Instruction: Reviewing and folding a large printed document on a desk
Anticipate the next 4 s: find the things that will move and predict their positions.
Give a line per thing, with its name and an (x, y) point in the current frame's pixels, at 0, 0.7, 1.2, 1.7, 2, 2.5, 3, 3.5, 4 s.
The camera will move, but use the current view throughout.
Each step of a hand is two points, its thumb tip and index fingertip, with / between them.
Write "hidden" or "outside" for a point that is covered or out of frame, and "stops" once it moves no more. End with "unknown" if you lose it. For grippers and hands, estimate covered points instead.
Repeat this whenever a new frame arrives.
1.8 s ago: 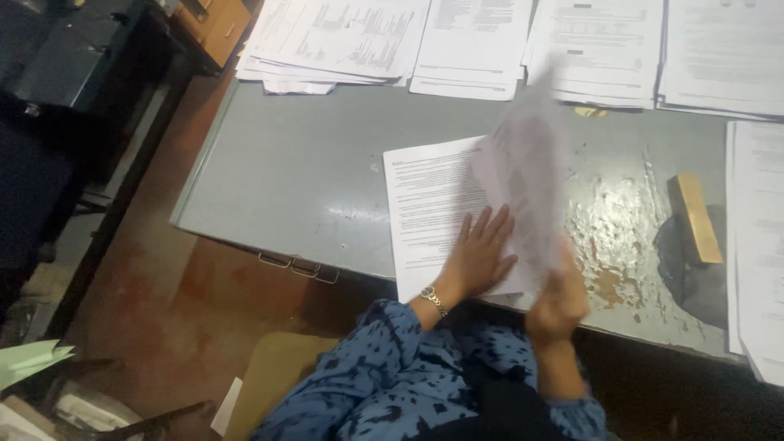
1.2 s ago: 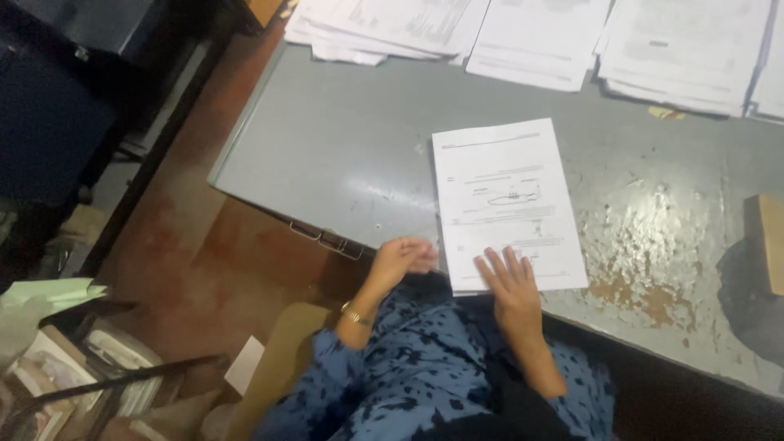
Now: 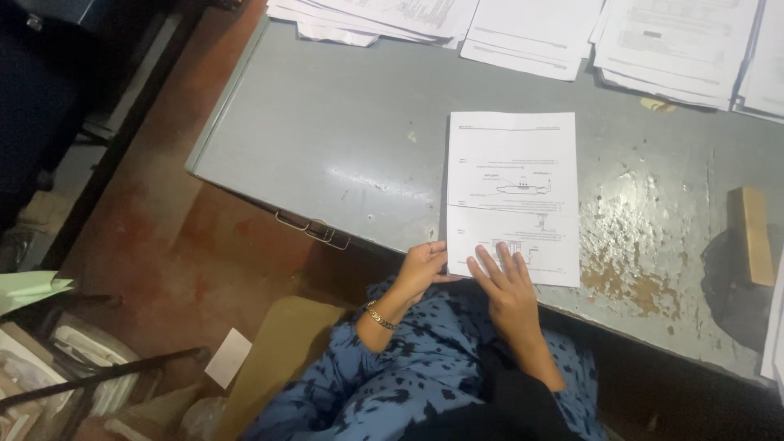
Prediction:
large folded printed document: (512, 197) (512, 198) (515, 197) (534, 185) stops
left hand: (456, 251)/(455, 245) (459, 257)/(452, 244) (455, 269)/(448, 240) (444, 231)/(441, 200) (447, 228)/(441, 198) (445, 231)/(441, 199) (449, 236)/(453, 227) (448, 238)/(452, 237) (445, 241)/(449, 237)
right hand: (489, 280)/(467, 261) (485, 287)/(466, 262) (510, 284)/(518, 257) (524, 282)/(532, 259) (524, 283)/(531, 261) (526, 283)/(527, 266) (526, 283)/(527, 266) (526, 283)/(529, 268) (525, 282)/(526, 260)

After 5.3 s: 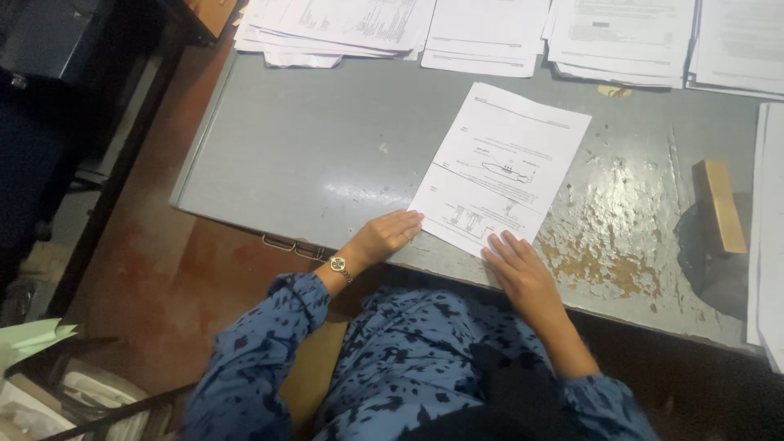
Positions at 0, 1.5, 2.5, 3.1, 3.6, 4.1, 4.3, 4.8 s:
large folded printed document: (501, 173) (506, 173) (504, 160) (503, 161) (507, 171) (524, 184) (529, 189) (520, 189)
wooden block: (723, 206) (716, 192) (538, 264) (588, 268) (671, 275) stops
left hand: (417, 232)/(421, 226) (488, 255)/(465, 213) (478, 237)/(463, 204) (490, 249)/(461, 204) (432, 214)/(416, 209) (444, 230)/(433, 229) (445, 233)/(438, 231) (441, 239)/(429, 224)
right hand: (495, 268)/(481, 252) (695, 194)/(721, 183) (538, 275)/(510, 262) (575, 268)/(567, 250) (525, 259)/(520, 240) (481, 276)/(472, 257) (479, 279)/(469, 260) (622, 260)/(632, 263)

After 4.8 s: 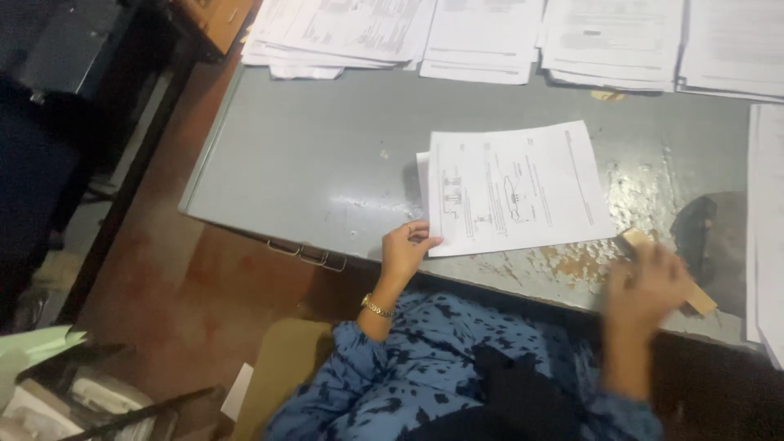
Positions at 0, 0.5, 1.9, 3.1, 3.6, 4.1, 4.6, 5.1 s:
large folded printed document: (517, 191) (520, 187) (494, 187) (484, 182) (488, 179) (481, 204) (473, 255) (474, 204)
left hand: (441, 241)/(430, 227) (424, 239)/(417, 231) (393, 235)/(389, 229) (391, 238)/(386, 235) (393, 239)/(388, 235) (387, 245)/(384, 241) (383, 261)/(383, 262) (385, 250)/(383, 249)
right hand: (618, 258)/(628, 261) (591, 238)/(660, 195) (540, 249)/(563, 253) (540, 243)/(564, 228) (544, 240)/(579, 219) (562, 251)/(570, 243) (551, 267)/(551, 264) (555, 248)/(566, 247)

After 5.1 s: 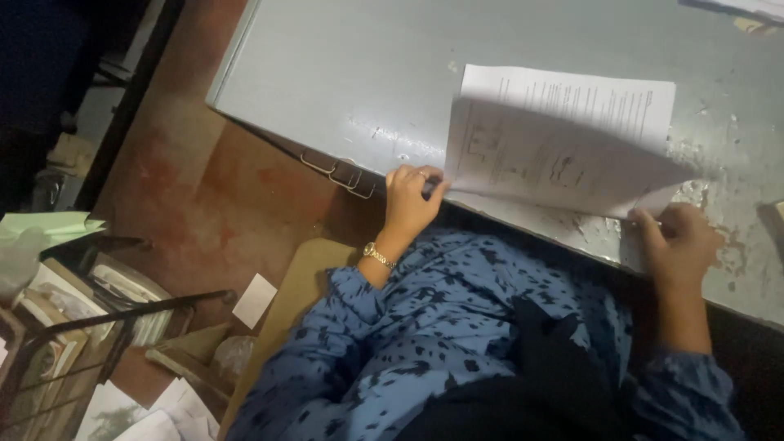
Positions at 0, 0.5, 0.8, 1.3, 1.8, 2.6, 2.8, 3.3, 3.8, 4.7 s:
large folded printed document: (560, 147) (569, 139) (559, 146) (562, 157) (567, 161) (552, 168) (551, 185) (559, 171) (616, 181) (648, 198)
left hand: (446, 184)/(443, 183) (450, 187)/(445, 183) (449, 189)/(444, 188) (459, 219)/(451, 213) (469, 225)/(467, 229) (453, 212)/(450, 217) (426, 195)/(421, 198) (491, 173)/(477, 134) (525, 209)/(527, 178) (512, 191)/(510, 163)
right hand: (638, 213)/(651, 214) (627, 209)/(672, 195) (629, 207)/(672, 187) (502, 233)/(490, 221) (509, 235)/(507, 211) (618, 243)/(630, 227) (692, 266)/(701, 261) outside (779, 268)/outside (575, 225)/(600, 193)

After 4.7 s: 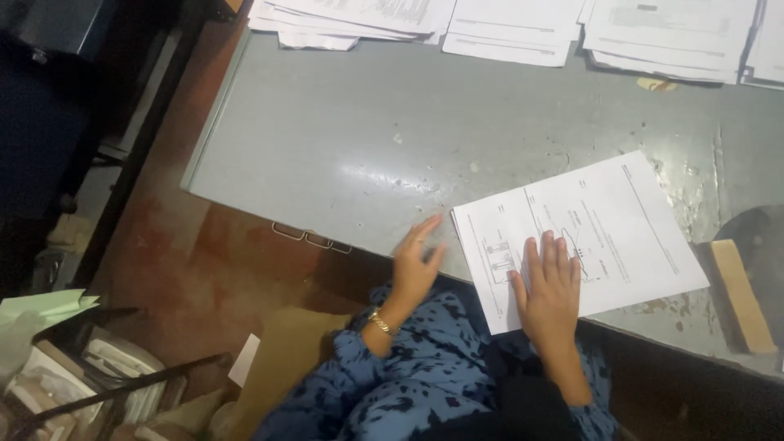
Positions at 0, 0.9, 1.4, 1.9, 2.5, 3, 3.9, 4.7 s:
large folded printed document: (576, 241) (550, 257) (504, 262) (482, 243) (480, 253) (478, 249) (481, 247) (482, 244)
left hand: (449, 246)/(443, 220) (452, 288)/(445, 309) (399, 265)/(415, 273) (358, 254)/(371, 269) (411, 274)/(417, 275) (437, 295)/(439, 286) (434, 289)/(438, 281) (443, 296)/(447, 285)
right hand: (512, 273)/(529, 241) (472, 311)/(480, 280) (640, 329)/(595, 280) (525, 340)/(521, 331) (501, 360)/(496, 350) (492, 355)/(487, 345) (485, 359)/(481, 338) (497, 347)/(490, 320)

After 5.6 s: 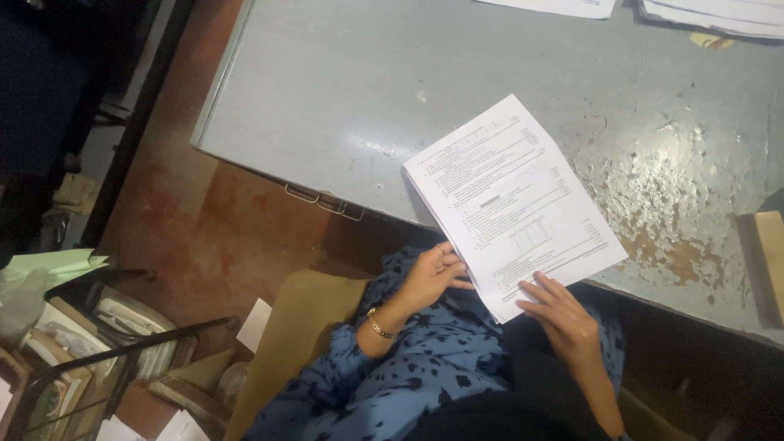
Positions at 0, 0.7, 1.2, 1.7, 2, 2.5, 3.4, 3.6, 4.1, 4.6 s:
large folded printed document: (513, 207) (517, 207) (517, 208) (515, 204) (528, 205) (591, 197) (613, 198) stops
left hand: (465, 267)/(471, 242) (472, 274)/(467, 235) (475, 276)/(469, 237) (476, 272)/(473, 249) (477, 265)/(476, 257) (466, 255)/(467, 252) (458, 197)/(460, 196) (460, 160)/(459, 160) (463, 115)/(457, 120) (465, 121)/(463, 120)
right hand: (532, 311)/(519, 306) (543, 302)/(533, 298) (545, 302)/(535, 297) (500, 318)/(509, 290) (590, 283)/(584, 278) (720, 287)/(711, 302) (673, 283)/(735, 278) (674, 283)/(731, 278) (677, 282)/(752, 276) (676, 280)/(746, 272)

